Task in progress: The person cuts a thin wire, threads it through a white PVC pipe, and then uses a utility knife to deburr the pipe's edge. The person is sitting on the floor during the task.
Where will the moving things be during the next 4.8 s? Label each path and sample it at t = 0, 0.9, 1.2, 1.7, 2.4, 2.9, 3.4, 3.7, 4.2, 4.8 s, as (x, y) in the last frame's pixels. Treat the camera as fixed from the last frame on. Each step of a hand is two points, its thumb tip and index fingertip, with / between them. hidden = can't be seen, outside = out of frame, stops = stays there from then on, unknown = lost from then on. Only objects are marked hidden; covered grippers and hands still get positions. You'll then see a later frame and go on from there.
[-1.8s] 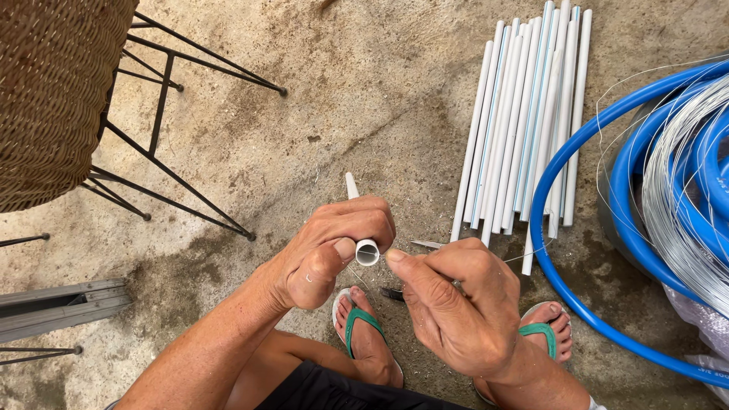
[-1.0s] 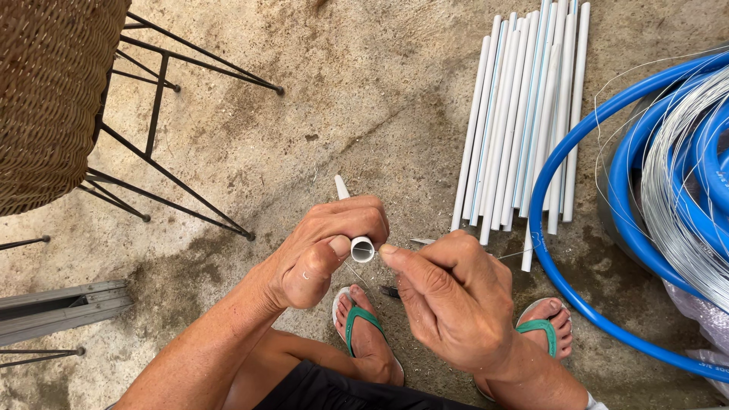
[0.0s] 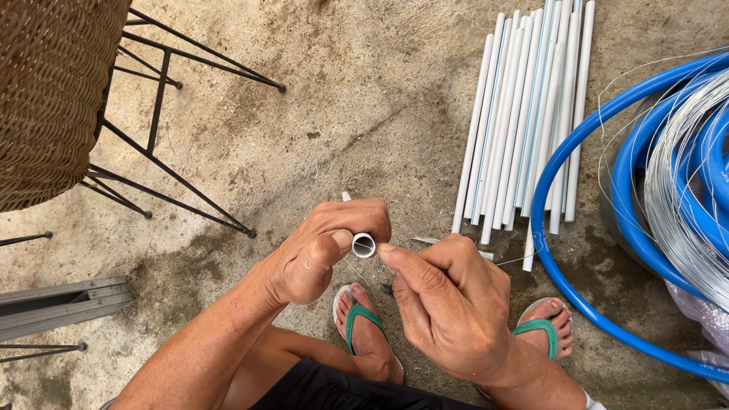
white PVC pipe: (361, 236) (382, 232) (357, 236) (354, 235) (354, 234) (345, 221) (347, 210) (345, 205) (349, 197) (302, 209)
thin piece of wire: (427, 262) (410, 233) (394, 233) (393, 233) (396, 232) (396, 198) (403, 247) stops
black utility knife: (391, 292) (391, 292) (391, 292) (391, 292) (391, 292) (391, 292) (391, 292) (391, 292) (357, 323) (416, 246)
left hand: (348, 228)/(368, 251) (386, 233)/(405, 238) (394, 232)/(413, 237) (395, 232)/(412, 240) (394, 236)/(409, 241) (376, 211)/(397, 221) (355, 203)/(389, 203) (357, 198)/(385, 199) (344, 198)/(373, 193) (368, 193)/(371, 175)
right hand: (390, 266)/(388, 245) (424, 235)/(427, 217) (429, 230)/(429, 214) (433, 230)/(433, 214) (433, 230)/(433, 214) (439, 192)/(438, 181) (392, 238)/(389, 230) (384, 280)/(383, 270) (381, 286)/(382, 272) (417, 241)/(399, 187)

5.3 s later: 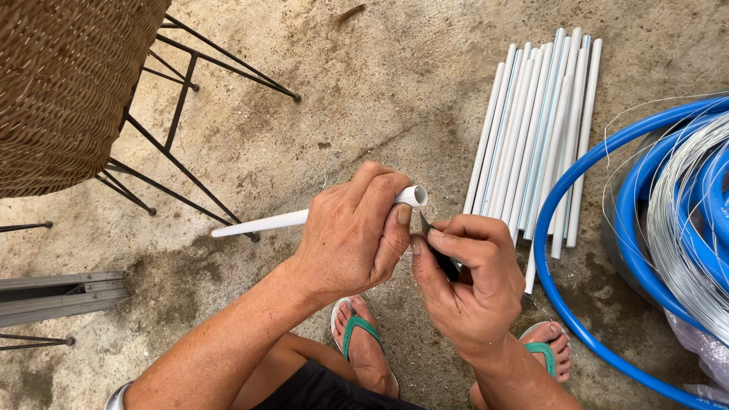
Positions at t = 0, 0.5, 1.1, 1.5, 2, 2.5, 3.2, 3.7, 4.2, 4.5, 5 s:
white PVC pipe: (319, 215) (307, 217) (300, 214) (324, 217) (376, 213) (394, 216) (389, 217) (391, 216) stops
black utility knife: (442, 255) (439, 254) (439, 252) (445, 249) (452, 248) (450, 250) (439, 242) (439, 242) (463, 257) (460, 272) (456, 250)
left hand: (407, 206)/(406, 186) (407, 210)/(407, 189) (408, 211)/(405, 185) (412, 213)/(409, 182) (414, 219)/(415, 188) (411, 233)/(414, 201) (411, 236)/(418, 205) (410, 234)/(418, 202) (411, 233)/(418, 205) (413, 234)/(423, 205) (413, 234)/(419, 201)
right hand: (416, 242)/(437, 238) (411, 243)/(426, 240) (413, 244)/(425, 240) (417, 243)/(432, 241) (423, 245)/(439, 239) (424, 248)/(443, 238) (423, 251)/(441, 236) (424, 251)/(439, 234) (436, 239)/(444, 222) (441, 236)/(433, 221) (433, 234)/(445, 222)

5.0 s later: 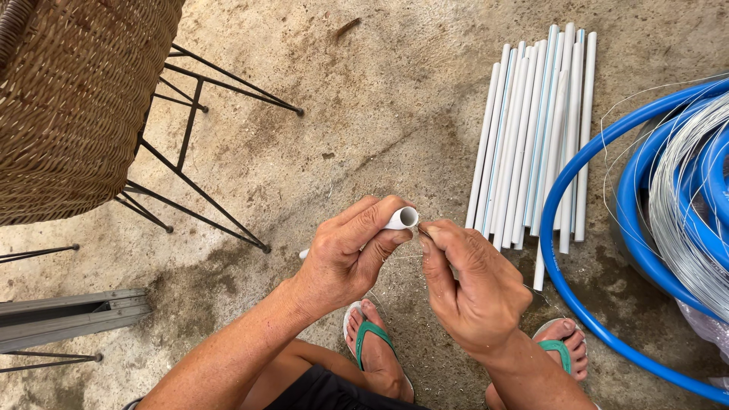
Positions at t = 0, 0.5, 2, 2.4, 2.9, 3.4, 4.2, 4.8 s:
white PVC pipe: (390, 223) (381, 226) (372, 219) (347, 219) (328, 210) (330, 213) (337, 218) (360, 235)
black utility knife: (444, 255) (454, 241) (434, 253) (406, 220) (385, 201) (389, 198) (392, 204) (435, 229)
left hand: (407, 240)/(410, 207) (416, 235)/(421, 196) (410, 217)/(415, 214) (366, 184)/(371, 181) (338, 160)/(345, 165) (340, 162)/(343, 161) (352, 170)/(355, 183) (359, 193)/(375, 181)
right hand: (426, 239)/(436, 227) (432, 231)/(435, 213) (431, 224)/(423, 200) (416, 228)/(406, 190) (413, 231)/(393, 188) (422, 226)/(404, 190) (422, 236)/(400, 194) (445, 220)/(426, 184)

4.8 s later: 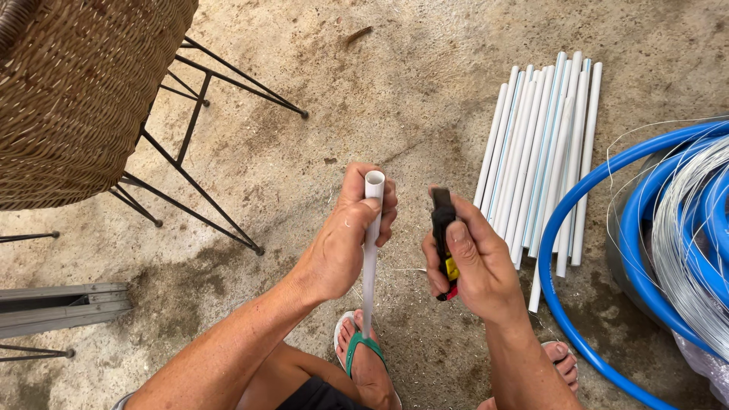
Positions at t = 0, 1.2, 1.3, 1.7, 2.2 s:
white PVC pipe: (371, 241) (396, 247) (396, 247) (395, 247) (401, 232)
left hand: (375, 200)/(390, 189) (422, 233)/(436, 225) (422, 233)/(440, 225) (421, 233)/(440, 224) (418, 233)/(429, 210)
right hand: (455, 233)/(438, 197) (438, 241)/(445, 215) (438, 241)/(445, 215) (437, 241)/(442, 216) (432, 239)/(439, 215)

